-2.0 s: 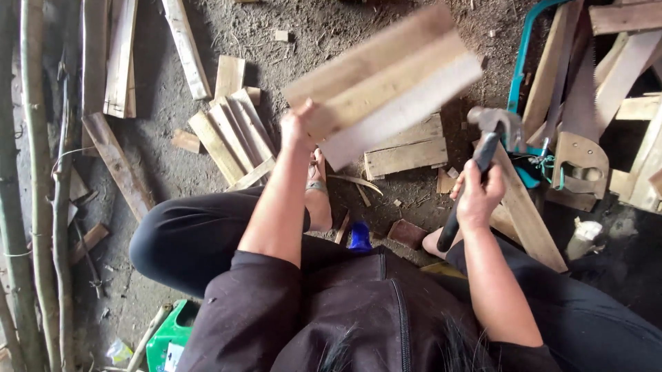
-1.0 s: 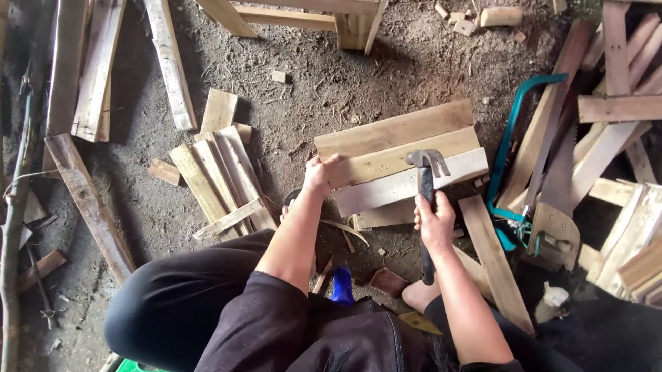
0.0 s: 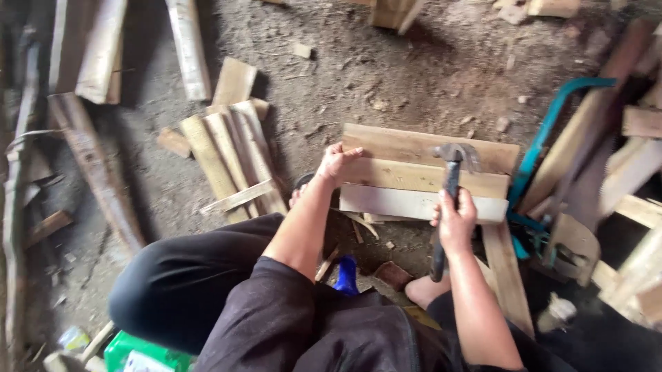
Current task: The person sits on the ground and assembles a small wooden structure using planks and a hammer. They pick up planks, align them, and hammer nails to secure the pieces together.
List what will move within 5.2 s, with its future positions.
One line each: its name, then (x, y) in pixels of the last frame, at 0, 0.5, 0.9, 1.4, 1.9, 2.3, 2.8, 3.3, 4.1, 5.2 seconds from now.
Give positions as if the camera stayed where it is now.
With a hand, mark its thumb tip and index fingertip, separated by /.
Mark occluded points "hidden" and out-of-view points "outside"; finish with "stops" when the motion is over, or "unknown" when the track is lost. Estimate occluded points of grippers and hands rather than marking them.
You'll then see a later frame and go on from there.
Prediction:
three-plank wooden panel: (426, 176) (322, 121) (262, 142) (263, 131) (272, 125) (270, 124) (269, 122) (258, 123) (253, 170) (314, 119)
claw hammer: (448, 204) (447, 241) (374, 207) (283, 127) (267, 113) (245, 109) (247, 108) (249, 107) (415, 285) (477, 271)
left hand: (362, 150)/(358, 147) (237, 104)/(232, 99) (190, 157)/(186, 159) (207, 146)/(192, 149) (249, 124)/(246, 106) (249, 121)/(245, 106) (249, 124)/(244, 106) (232, 124)/(223, 104) (188, 181)/(191, 173) (274, 87)/(267, 89)
right hand: (444, 191)/(443, 194) (447, 202)/(451, 201) (383, 181)/(386, 182) (311, 145)/(316, 135) (291, 126)/(294, 120) (271, 130)/(274, 117) (272, 130)/(277, 119) (278, 126)/(282, 118) (430, 248)/(428, 249) (464, 240)/(467, 247)

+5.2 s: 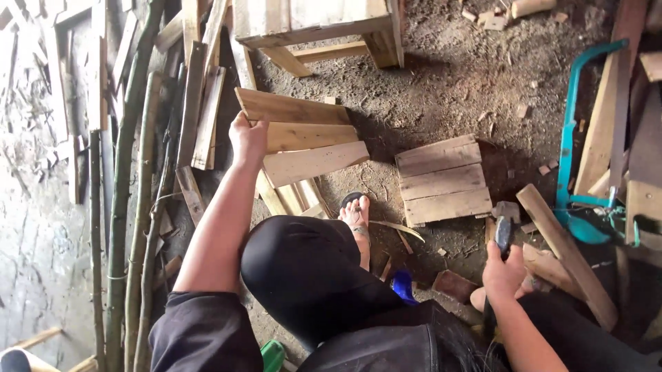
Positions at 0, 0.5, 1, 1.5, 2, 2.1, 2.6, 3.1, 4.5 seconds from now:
three-plank wooden panel: (303, 136) (313, 130) (339, 126) (398, 179) (415, 181) (418, 180) (447, 156) (464, 132) (419, 61)
claw hammer: (499, 263) (481, 271) (446, 264) stops
long wooden plank: (566, 253) (566, 253) (566, 253) (566, 253) (566, 253) (566, 253) (566, 253) (566, 253) (508, 185)
short wooden plank: (548, 269) (548, 269) (548, 269) (548, 269) (548, 269) (548, 269) (548, 269) (548, 269) (555, 201)
left hand: (267, 117)/(263, 119) (277, 111)/(278, 118) (260, 110)/(261, 106) (307, 143)/(302, 129) (340, 155)/(341, 158) (348, 155)/(349, 158) (345, 140)/(355, 144) (330, 121)/(344, 117) (289, 112)/(305, 108)
right hand: (495, 243)/(503, 252) (472, 262)/(494, 258) (504, 179)/(499, 180) (525, 149)/(518, 166) (501, 171)/(505, 163) (503, 171)/(505, 163) (552, 135)/(548, 134) (658, 176)/(634, 166) (572, 217)/(581, 206)

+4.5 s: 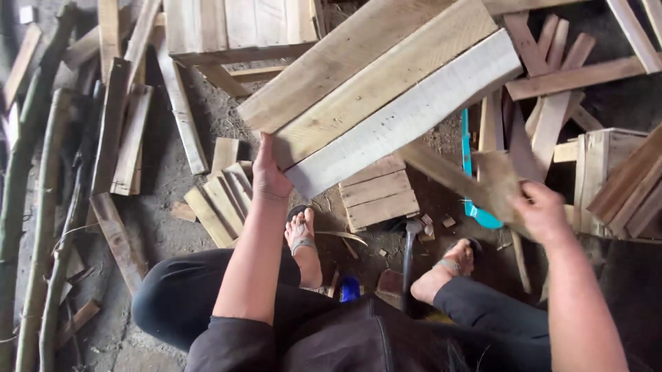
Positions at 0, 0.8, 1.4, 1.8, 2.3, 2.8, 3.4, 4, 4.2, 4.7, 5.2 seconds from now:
three-plank wooden panel: (378, 85) (383, 117) (467, 220) (494, 199) (453, 171) (426, 183) (368, 190) (366, 187) stops
long wooden plank: (460, 183) (494, 188) (468, 225) stops
short wooden plank: (501, 188) (504, 210) hidden hidden hidden hidden (450, 235) stops
left hand: (265, 136)/(278, 132) (270, 134)/(283, 131) (391, 327)/(460, 272) (371, 216)/(403, 220) (359, 213)/(356, 210) (325, 207)/(326, 209) (306, 187)/(305, 189) (308, 178)/(309, 183) (310, 177)/(310, 179) (311, 176)/(309, 177) (309, 171)/(308, 174)
right hand: (512, 202)/(517, 193) (512, 219)/(512, 211) (533, 152)/(488, 146) (545, 168)/(504, 156) (515, 186)/(487, 175) (532, 165)/(502, 153) (433, 182)/(433, 162) (426, 188)/(434, 174) (425, 186)/(435, 172) (421, 184)/(432, 172) (444, 206)/(446, 190)

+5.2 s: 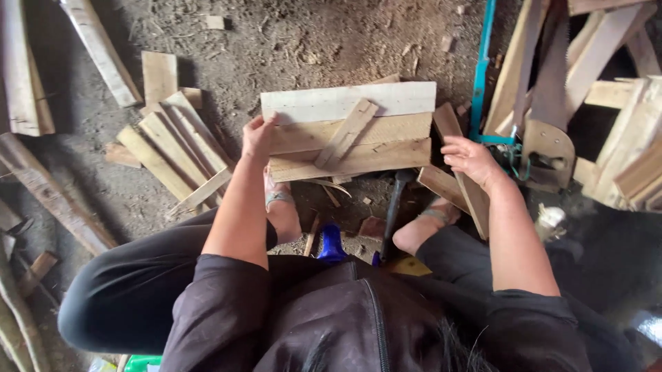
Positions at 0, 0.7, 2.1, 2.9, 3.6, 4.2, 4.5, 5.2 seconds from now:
three-plank wooden panel: (350, 131) (339, 134) (365, 318) stops
claw hammer: (393, 212) (393, 212) (393, 212) (393, 212) (393, 212) (403, 196) (402, 197) (445, 185)
long wooden plank: (464, 172) (480, 171) (403, 199) (465, 199) (424, 156) (330, 100) (322, 122) (315, 131)
short wooden plank: (444, 187) (510, 171) (447, 239) (483, 296) (495, 151) (381, 85) (364, 106) (384, 129)
left hand: (277, 115)/(276, 118) (264, 112)/(240, 102) (437, 207)/(418, 188) (415, 268)/(405, 180) (369, 164)/(386, 151) (326, 111)/(326, 109) (306, 108)/(305, 97) (248, 167)/(261, 172)
right hand: (444, 161)/(447, 138) (513, 209)/(514, 202) (492, 213)/(484, 213) (454, 362)/(451, 361) (513, 236)/(523, 226) (404, 208)/(414, 204) (402, 208)/(410, 203) (441, 224)/(443, 214)

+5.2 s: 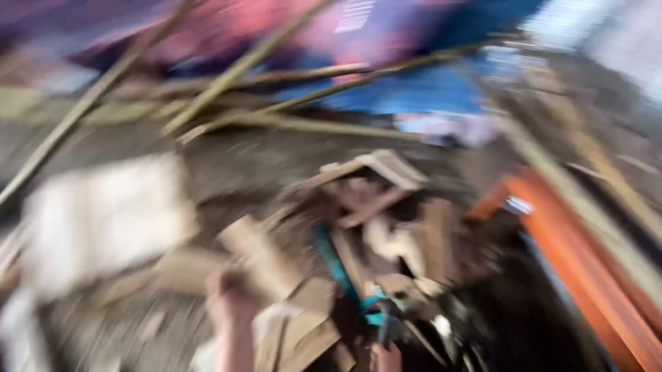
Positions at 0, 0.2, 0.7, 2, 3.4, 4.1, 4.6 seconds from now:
claw hammer: (383, 341) (422, 331) (380, 348) outside outside (423, 367) (419, 354)
long wooden plank: (264, 263) (272, 266) (301, 255) (370, 285) (349, 318) stops
short wooden plank: (301, 254) (304, 255) (337, 250) (388, 315) (385, 318) (374, 304) (369, 291)
left hand: (225, 278)/(233, 278) (261, 258)/(273, 260) (311, 254)/(315, 250) (377, 296)/(380, 292) (380, 325)/(385, 299) (368, 309)/(373, 285) (361, 299)/(368, 280)
right hand: (378, 353)/(378, 347) (411, 330)/(410, 327) (370, 348)/(373, 306) outside/(425, 364) outside/(416, 333) (415, 361)/(400, 335) (410, 356)/(396, 326)

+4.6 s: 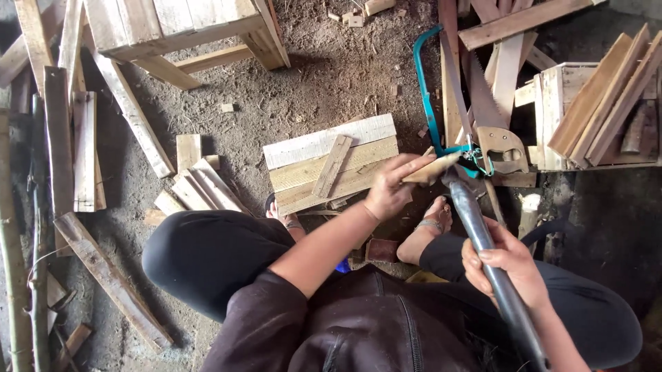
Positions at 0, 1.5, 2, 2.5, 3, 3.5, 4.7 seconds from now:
three-plank wooden panel: (332, 165) (332, 165) (332, 165) (332, 165) (332, 165) (320, 169) (332, 109)
claw hammer: (491, 258) (611, 246) hidden hidden hidden hidden hidden
short wooden plank: (431, 169) (368, 154) (275, 147) (312, 138) (411, 127) (378, 143) (406, 90)
left hand: (418, 177)/(432, 157) (365, 144)/(361, 122) (264, 134)/(259, 127) (299, 137)/(289, 128) (302, 136)/(298, 127) (261, 173)/(258, 174) (255, 97)/(258, 100)
right hand: (479, 261)/(464, 219) (602, 244)/(595, 219) unknown

